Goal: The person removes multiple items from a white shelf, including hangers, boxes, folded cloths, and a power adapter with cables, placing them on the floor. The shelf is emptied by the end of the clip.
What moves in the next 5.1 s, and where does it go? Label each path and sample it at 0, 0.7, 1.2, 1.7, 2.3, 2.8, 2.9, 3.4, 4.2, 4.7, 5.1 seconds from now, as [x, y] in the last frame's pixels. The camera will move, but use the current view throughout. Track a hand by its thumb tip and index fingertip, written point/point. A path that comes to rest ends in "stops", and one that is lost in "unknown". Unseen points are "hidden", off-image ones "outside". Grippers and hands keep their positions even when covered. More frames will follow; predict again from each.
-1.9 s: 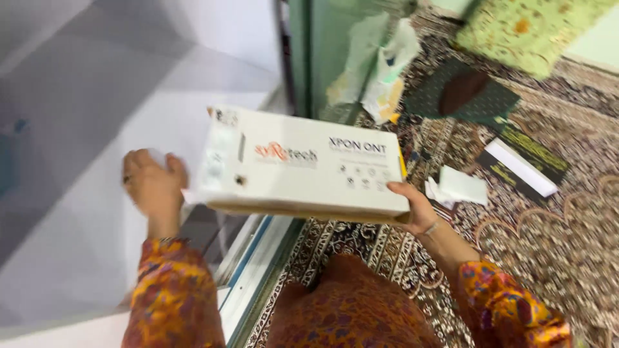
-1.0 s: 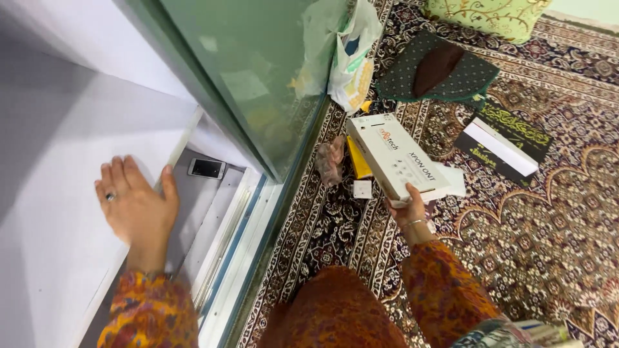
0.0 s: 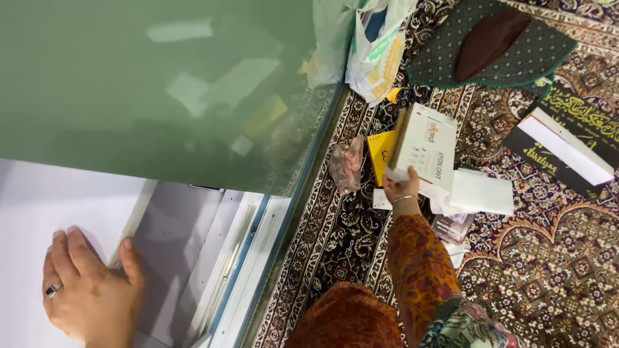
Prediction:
white Syrotech router box: [426, 150] [411, 182] stops
folded light blue cloth: outside outside outside outside outside outside outside outside outside [363, 265] [458, 211]
left hand: [122, 247]/[75, 245] [118, 247]/[62, 243] [77, 272]/[28, 259] outside outside outside outside outside [78, 293]/[48, 275] [95, 278]/[64, 266] [92, 287]/[62, 276]
right hand: [418, 169]/[404, 170] [343, 176]/[340, 172] [208, 253]/[205, 247] outside outside outside outside [1, 309]/outside [201, 276]/[169, 277] [397, 231]/[401, 220] [485, 196]/[491, 188]

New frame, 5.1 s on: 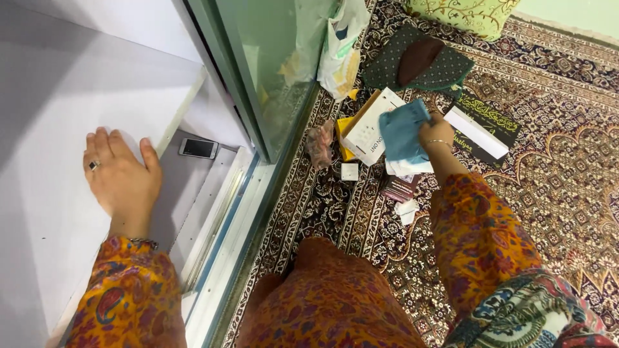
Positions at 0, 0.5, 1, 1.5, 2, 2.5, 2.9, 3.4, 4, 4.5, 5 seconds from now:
folded light blue cloth: [405, 131] [382, 128] [373, 134] hidden hidden hidden hidden hidden hidden hidden hidden
left hand: [142, 145]/[115, 138] [138, 145]/[112, 137] [100, 149]/[68, 142] [23, 197]/outside [17, 197]/outside [40, 197]/outside [16, 195]/outside [13, 193]/outside [12, 194]/outside [9, 195]/outside [18, 193]/outside
right hand: [421, 124]/[424, 120] [373, 150]/[374, 147] [274, 139]/[269, 135] [61, 158]/[57, 156] outside outside outside [97, 121]/[98, 115] [17, 79]/[20, 72] outside outside

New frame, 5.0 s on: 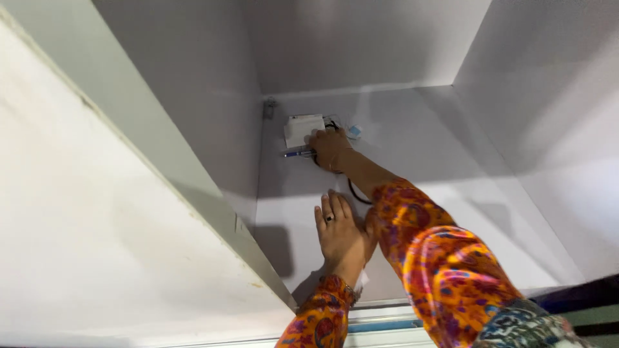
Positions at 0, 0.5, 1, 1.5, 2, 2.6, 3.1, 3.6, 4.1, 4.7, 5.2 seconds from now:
white power adapter bundle with cables and pen: [305, 132] [353, 174] [357, 170] [357, 170] [362, 180] [367, 187] [421, 178] [491, 215] outside outside outside
left hand: [372, 219]/[339, 195] [368, 217]/[337, 196] [371, 215]/[339, 193] [368, 212]/[337, 190] [369, 216]/[339, 193] [372, 216]/[345, 190] [376, 220]/[347, 194] [374, 219]/[367, 209] [502, 300]/[506, 295] outside outside
right hand: [317, 154]/[311, 142] [362, 174]/[366, 173] [362, 138]/[361, 120] [364, 141]/[364, 140] [359, 194]/[373, 164] [357, 202]/[373, 180] [403, 190]/[414, 174] [464, 228]/[479, 203] outside/[564, 336] outside outside

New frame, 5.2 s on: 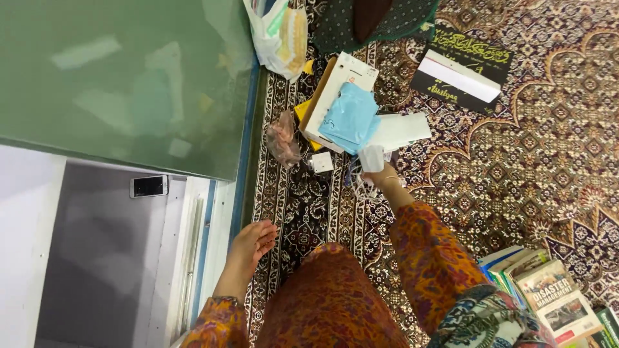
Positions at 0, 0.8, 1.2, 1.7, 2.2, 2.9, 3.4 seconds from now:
white power adapter bundle with cables and pen: [371, 162] [333, 172] [333, 172] [333, 172] [333, 172] [333, 172] hidden
left hand: [259, 223]/[269, 222] [233, 214]/[245, 220] [193, 227]/[208, 241] [212, 226]/[234, 230] [294, 165]/[313, 177] [506, 126]/[505, 134] outside
right hand: [362, 175]/[375, 168] [335, 145]/[339, 150] [276, 154]/[279, 160] [293, 189]/[288, 194] [391, 123]/[377, 124] outside outside

